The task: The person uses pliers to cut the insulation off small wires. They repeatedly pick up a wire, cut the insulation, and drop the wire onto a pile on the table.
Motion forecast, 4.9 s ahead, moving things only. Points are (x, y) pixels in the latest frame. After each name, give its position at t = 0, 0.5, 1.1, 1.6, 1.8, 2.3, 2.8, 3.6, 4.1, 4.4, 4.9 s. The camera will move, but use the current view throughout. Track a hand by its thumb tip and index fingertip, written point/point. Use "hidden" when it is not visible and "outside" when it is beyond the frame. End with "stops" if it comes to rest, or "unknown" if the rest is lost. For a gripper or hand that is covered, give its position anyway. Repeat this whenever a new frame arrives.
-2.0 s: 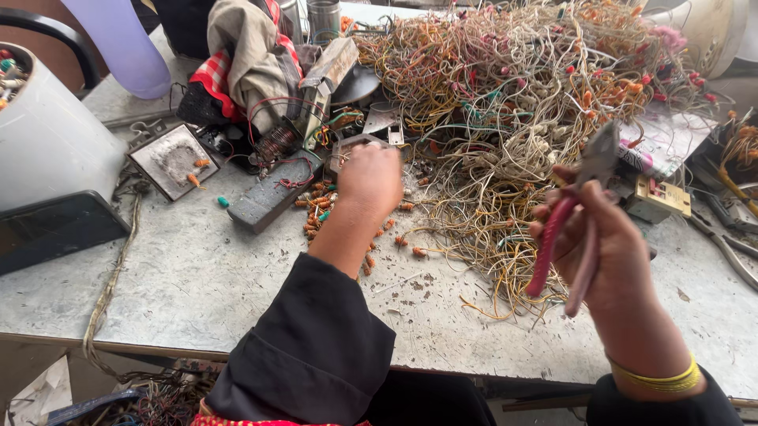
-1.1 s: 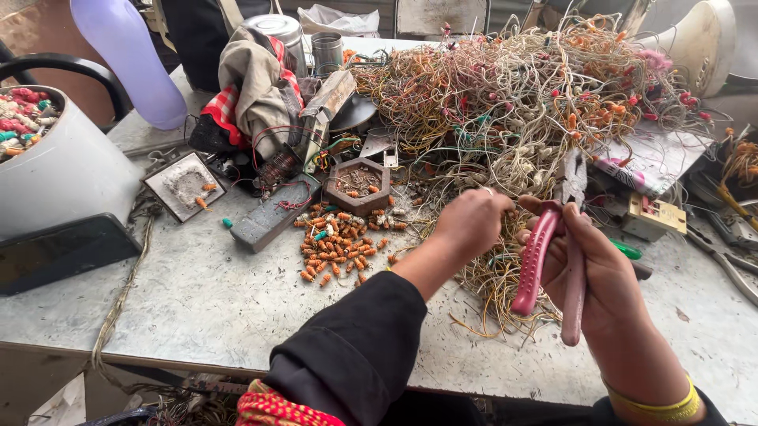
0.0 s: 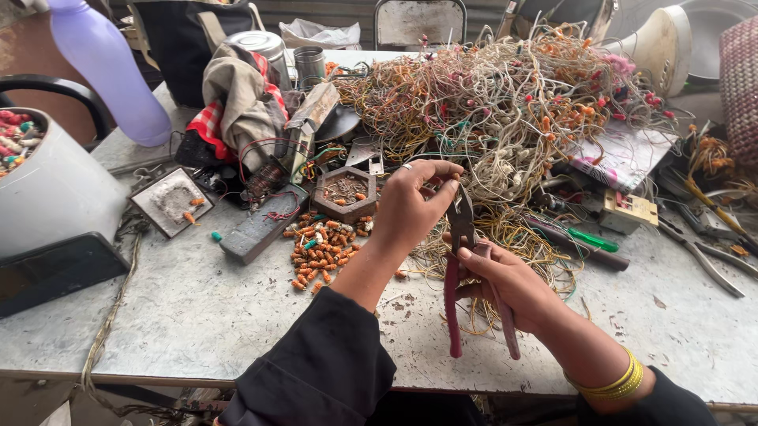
red-handled pliers: (469, 258) (467, 260) (475, 256) (489, 254) (499, 244) (546, 220) (552, 221) (543, 224) (542, 225) (539, 228) (545, 225)
short thin wire piece: (456, 180) (458, 199) (466, 209) (481, 201) (444, 187) hidden hidden hidden hidden hidden hidden
left hand: (454, 182)/(458, 172) (453, 198)/(462, 188) (464, 211)/(470, 200) (476, 205)/(482, 191) (440, 195)/(439, 186) (379, 217)/(390, 214) (360, 229)/(363, 226) (396, 208)/(402, 207) (405, 204)/(404, 203) (390, 239)/(402, 236) (362, 248)/(366, 245)
right hand: (467, 248)/(448, 243) (464, 250)/(453, 256) (473, 243)/(457, 237) (469, 249)/(461, 237) (484, 235)/(472, 228) (544, 199)/(532, 191) (551, 201)/(537, 192) (537, 209)/(524, 196) (535, 210)/(519, 200) (530, 213)/(517, 200) (542, 206)/(527, 196)

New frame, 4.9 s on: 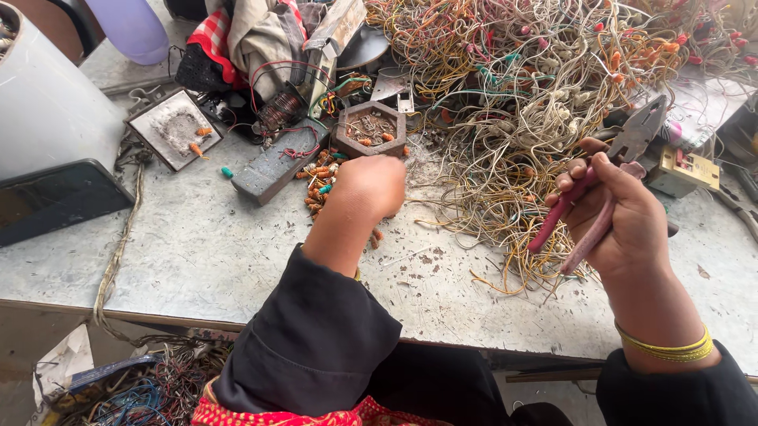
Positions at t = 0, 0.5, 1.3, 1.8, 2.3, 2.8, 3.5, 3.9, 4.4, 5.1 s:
red-handled pliers: (604, 178) (607, 172) (634, 171) (634, 179) (542, 210) (512, 217) (521, 212) (528, 208) (567, 195) (637, 164)
short yellow wire piece: hidden hidden hidden hidden (510, 122) (507, 133) (518, 159) (526, 159) (501, 132) hidden
left hand: (384, 192)/(388, 189) (475, 199)/(470, 191) (530, 197)/(530, 187) (522, 199)/(525, 194) (499, 136)/(503, 119) (498, 127)/(502, 111) (513, 161)/(523, 147) (526, 167)/(530, 148) (492, 139)/(491, 130) (478, 150)/(492, 140)
right hand: (605, 155)/(586, 142) (607, 151)/(589, 138) (662, 137)/(594, 140) (665, 139)/(590, 146) (545, 190)/(504, 193) (511, 208)/(487, 208) (525, 195)/(499, 184) (524, 197)/(509, 181) (555, 177)/(527, 166) (677, 129)/(610, 132)

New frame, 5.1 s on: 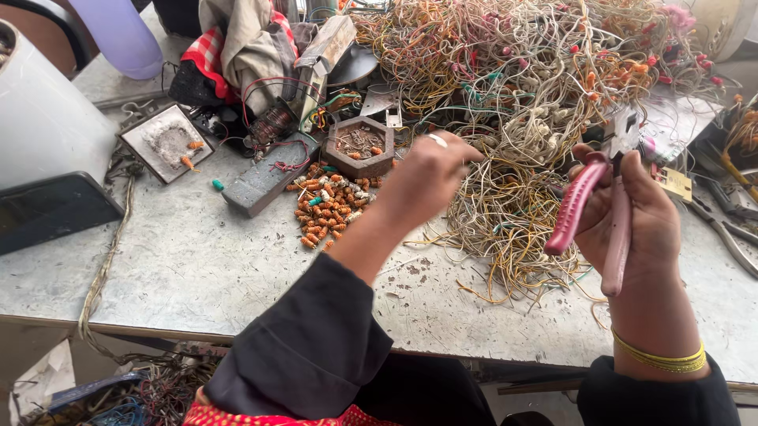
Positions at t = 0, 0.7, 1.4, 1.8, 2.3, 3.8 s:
red-handled pliers: (606, 183) (598, 195) (542, 202) (507, 217) (514, 224) (539, 211)
short thin wire piece: hidden hidden hidden (490, 131) (511, 152) (540, 160)
left hand: (462, 167)/(476, 158) (504, 184)/(518, 182) (490, 141)/(495, 124) (475, 133)/(492, 118) (502, 146)/(507, 137) (533, 171)/(539, 159)
right hand: (640, 153)/(581, 154) (628, 165)/(579, 161) (556, 180)/(525, 178) (511, 207)/(488, 195) (513, 210)/(491, 191) (523, 217)/(504, 206)

